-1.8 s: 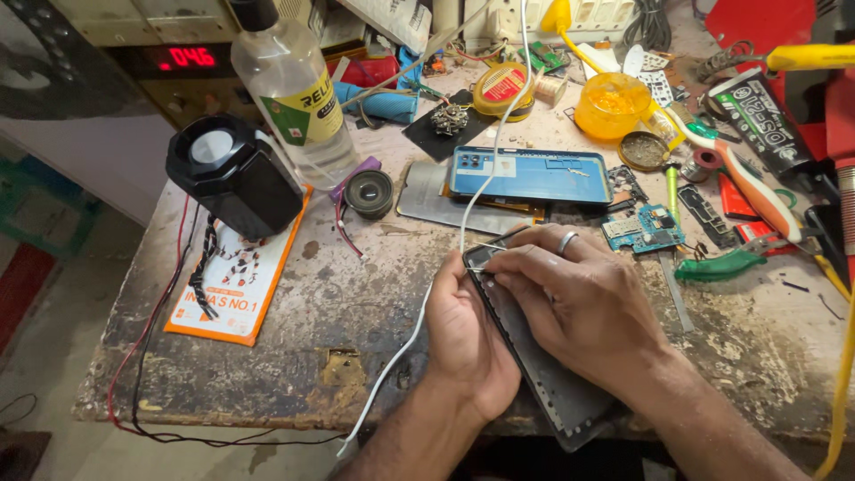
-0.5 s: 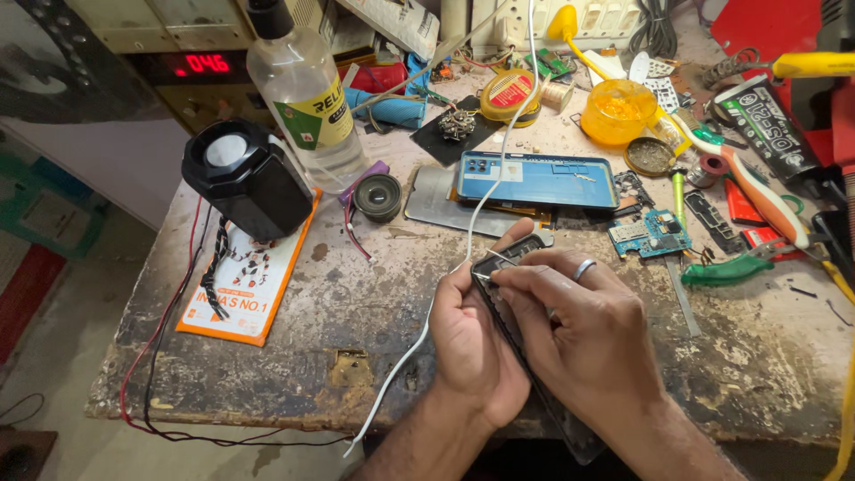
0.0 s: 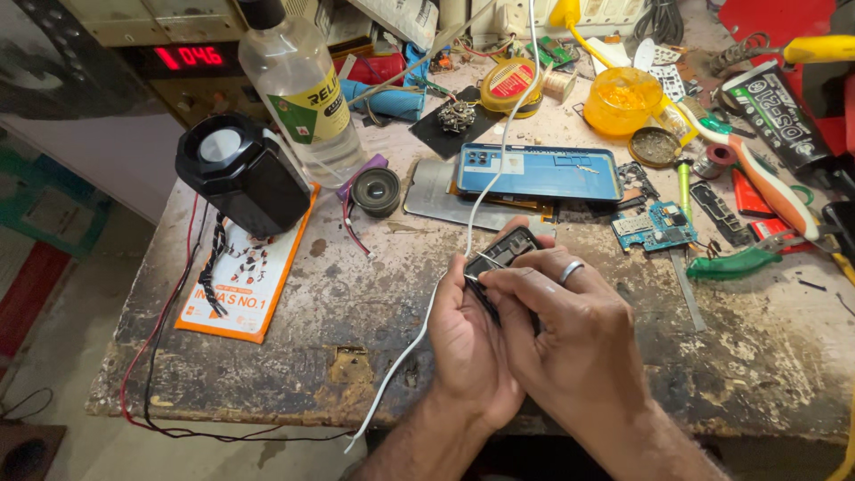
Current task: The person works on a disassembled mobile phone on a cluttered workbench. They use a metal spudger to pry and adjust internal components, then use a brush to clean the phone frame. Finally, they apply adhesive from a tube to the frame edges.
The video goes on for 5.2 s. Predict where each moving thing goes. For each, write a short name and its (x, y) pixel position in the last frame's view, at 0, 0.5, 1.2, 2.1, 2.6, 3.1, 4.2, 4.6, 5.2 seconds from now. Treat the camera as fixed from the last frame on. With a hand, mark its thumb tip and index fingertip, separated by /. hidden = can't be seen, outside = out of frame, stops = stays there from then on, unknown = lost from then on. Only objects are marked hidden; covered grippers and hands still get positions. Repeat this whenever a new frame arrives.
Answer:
metal tweezers / spudger: (494, 263) (498, 259) (502, 261) (500, 255) (479, 273) (482, 270) (481, 272) (480, 275) (524, 224)
left hand: (458, 256)/(525, 224) (454, 254)/(519, 228) (457, 253)/(526, 222) (457, 258)/(520, 225) (444, 261)/(503, 222) (439, 254)/(506, 229) (444, 256)/(499, 226) (441, 254)/(498, 226) (443, 258)/(488, 217)
right hand: (500, 296)/(492, 279) (506, 293)/(499, 273) (504, 285)/(499, 270) (498, 279)/(496, 265) (489, 307)/(482, 286) (488, 296)/(483, 280) (487, 300)/(481, 286) (487, 306)/(481, 291) (521, 246)/(522, 234)

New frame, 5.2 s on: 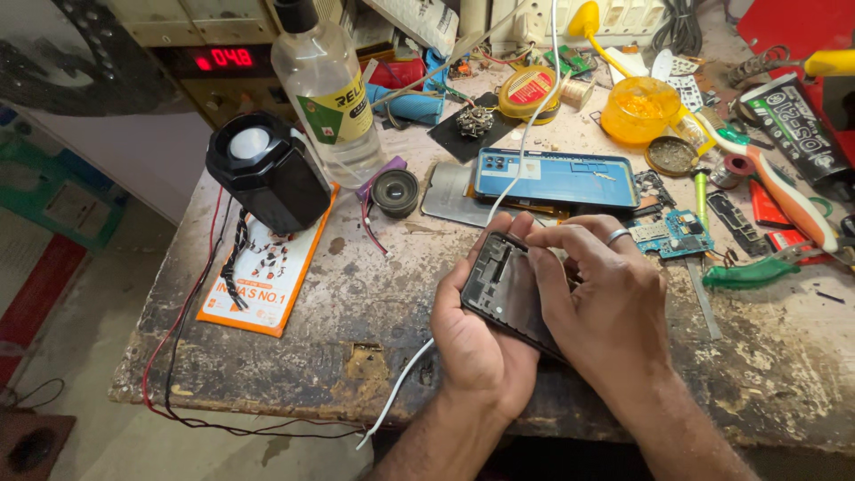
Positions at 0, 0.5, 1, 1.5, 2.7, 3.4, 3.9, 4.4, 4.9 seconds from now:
black phone frame with metal plate: (541, 301) (544, 307) (600, 337) (614, 327) (605, 325) (621, 319) (623, 320) (628, 320) (625, 314)
metal tweezers / spudger: (541, 228) (572, 270) (636, 293) (611, 292) (661, 315) (633, 289) (636, 300) (634, 321) (633, 323)
left hand: (458, 260)/(504, 221) (452, 259)/(499, 230) (579, 310)/(544, 252) (581, 400)/(522, 277) (554, 384)/(524, 279) (550, 375)/(521, 273) (549, 371)/(521, 274) (546, 369)/(521, 271) (544, 366)/(528, 266)
right hand: (537, 250)/(538, 238) (578, 278)/(574, 262) (653, 310)/(652, 289) (628, 306)/(627, 293) (593, 293)/(588, 285) (562, 294)/(547, 281) (568, 312)/(549, 298) (574, 336)/(550, 320) (572, 333)/(551, 318)

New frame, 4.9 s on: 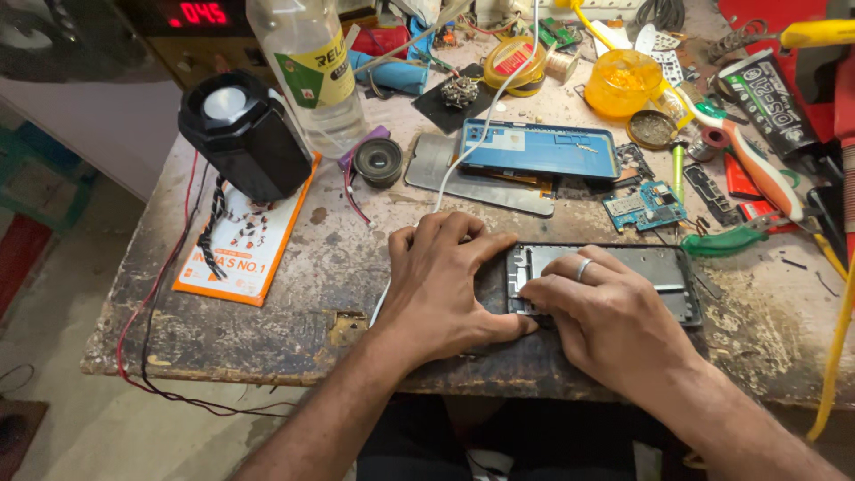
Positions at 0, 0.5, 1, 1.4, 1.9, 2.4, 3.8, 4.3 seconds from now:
black phone frame with metal plate: (604, 286) (608, 296) (603, 295) (605, 297) (605, 298) (605, 299) (603, 309) (603, 309)
metal tweezers / spudger: (612, 293) (599, 291) (607, 289) (610, 299) (604, 297) (603, 297) (647, 294) (736, 246)
left hand: (525, 335)/(511, 239) (523, 338)/(517, 241) (516, 337)/(515, 237) (518, 335)/(516, 238) (516, 336)/(520, 238) (515, 335)/(518, 236) (569, 308)/(582, 277) (524, 243)/(532, 195)
right hand: (553, 304)/(533, 289) (543, 321)/(518, 300) (547, 302)/(529, 285) (551, 314)/(526, 290) (547, 314)/(524, 295) (550, 321)/(521, 301) (600, 301)/(595, 281) (707, 249)/(711, 214)

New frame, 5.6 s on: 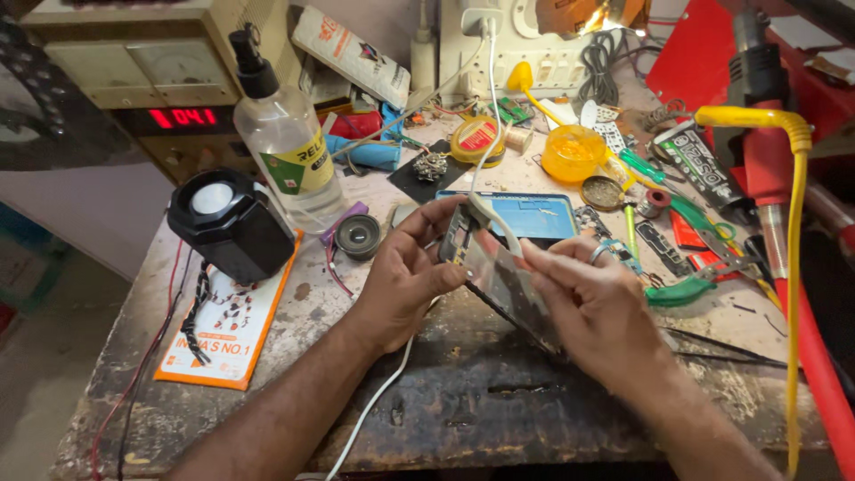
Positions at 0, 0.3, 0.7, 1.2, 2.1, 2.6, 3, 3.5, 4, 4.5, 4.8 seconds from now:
black phone frame with metal plate: (505, 281) (497, 281) (501, 286) (494, 275) (485, 268) (482, 263) (483, 263) (485, 265) (488, 266) (483, 263) (476, 266)
orange and white toothbrush: (521, 251) (518, 265) (511, 285) (547, 270) (579, 293) (614, 375) (610, 369) (599, 361) (596, 354) (597, 353) (629, 318)
left hand: (461, 274)/(461, 202) (457, 270)/(460, 204) (458, 289)/(463, 208) (447, 280)/(445, 204) (439, 282)/(433, 197) (443, 285)/(434, 194) (443, 285)/(434, 194) (446, 285)/(436, 197) (448, 287)/(438, 199) (443, 281)/(434, 197) (426, 279)/(423, 199)
right hand: (536, 277)/(521, 246) (532, 292)/(515, 253) (536, 307)/(511, 272) (561, 294)/(541, 264) (590, 314)/(579, 288) (635, 398)/(615, 362) (623, 395)/(609, 362) (613, 387)/(604, 357) (610, 385)/(602, 359) (603, 380)/(596, 346) (629, 337)/(625, 311)

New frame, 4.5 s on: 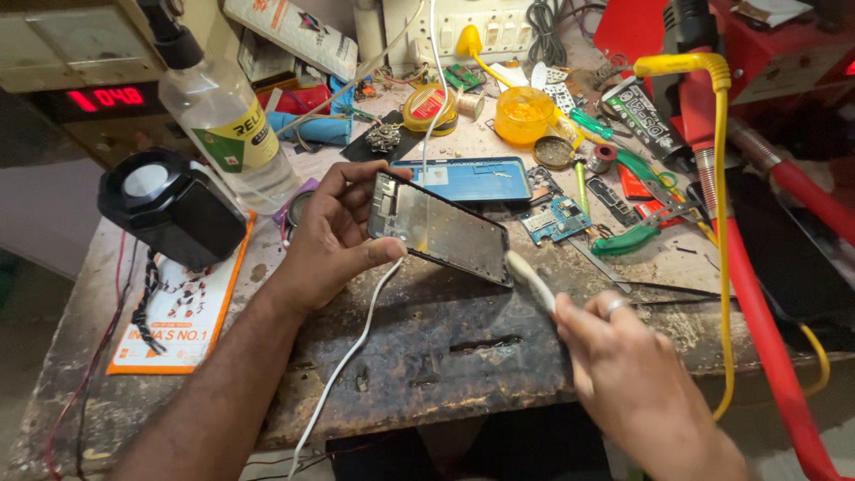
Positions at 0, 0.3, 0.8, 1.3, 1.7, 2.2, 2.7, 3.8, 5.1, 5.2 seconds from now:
black phone frame with metal plate: (440, 230) (434, 234) (436, 237) (432, 226) (443, 229) (451, 239) (462, 241) (487, 266) (494, 297) (494, 297)
orange and white toothbrush: (557, 310) (584, 273) (579, 289) (526, 307) (433, 279) (506, 280) (453, 287) (607, 150) (635, 186) (635, 186)
blue phone back cover: (462, 180) (462, 180) (462, 180) (462, 180) (462, 180) (462, 180) (462, 180) (462, 180) (436, 160) (431, 161)
left hand: (400, 251)/(386, 168) (385, 252)/(377, 171) (382, 260)/(380, 181) (381, 259)/(372, 165) (396, 272)/(389, 176) (403, 283)/(398, 182) (412, 290)/(403, 182) (450, 327)/(441, 212) (455, 343)/(455, 259) (456, 342)/(454, 261)
right hand: (564, 335)/(557, 303) (585, 291)/(581, 267) (580, 310)/(566, 286) (534, 329)/(524, 295) (459, 305)/(441, 275) (521, 314)/(515, 280) (472, 310)/(450, 273) (620, 175)/(610, 152) (488, 174)/(494, 173) (483, 177)/(487, 174)

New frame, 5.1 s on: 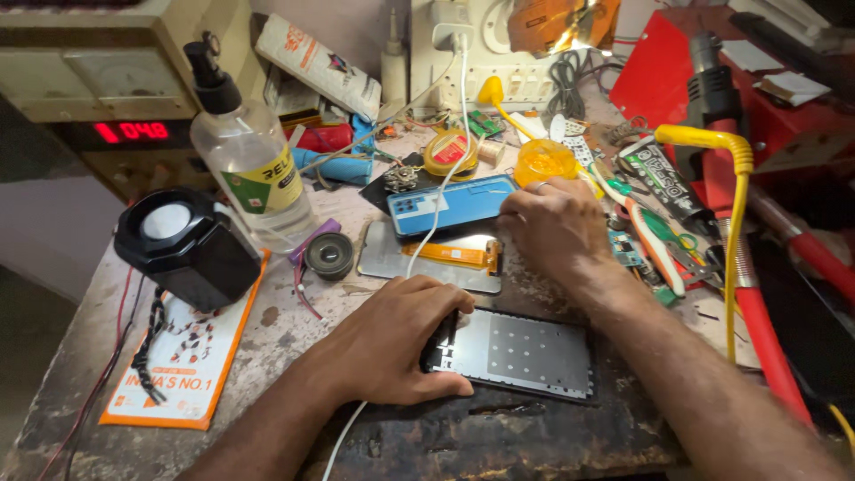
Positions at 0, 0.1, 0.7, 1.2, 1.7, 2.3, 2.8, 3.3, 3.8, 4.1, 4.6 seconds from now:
black phone frame with metal plate: (510, 351) (511, 352) (517, 343) (517, 343) (517, 343) (517, 343) (517, 343) (518, 345) (505, 306) (485, 313) (455, 291)
black adhesive tube: (660, 180) (660, 180) (662, 179) (643, 154) (656, 164) (652, 182) (551, 192) (595, 213) (569, 227) stops
left hand: (466, 395)/(468, 307) (467, 395)/(467, 309) (454, 307)/(454, 240) (458, 309)/(460, 264) (463, 304)/(465, 263) (413, 286)/(453, 251) (459, 292)/(449, 228) (490, 385)/(444, 298) (470, 302)/(445, 281) (439, 257)/(426, 215) (435, 257)/(421, 199)
right hand: (501, 218)/(506, 217) (496, 221)/(499, 218) (688, 198)/(679, 182) (633, 192)/(641, 185) (613, 180)/(647, 166) (634, 198)/(637, 157) (563, 214)/(575, 160) (613, 208)/(623, 174) (555, 362)/(553, 294) (500, 351)/(511, 310) (462, 320)/(468, 284)

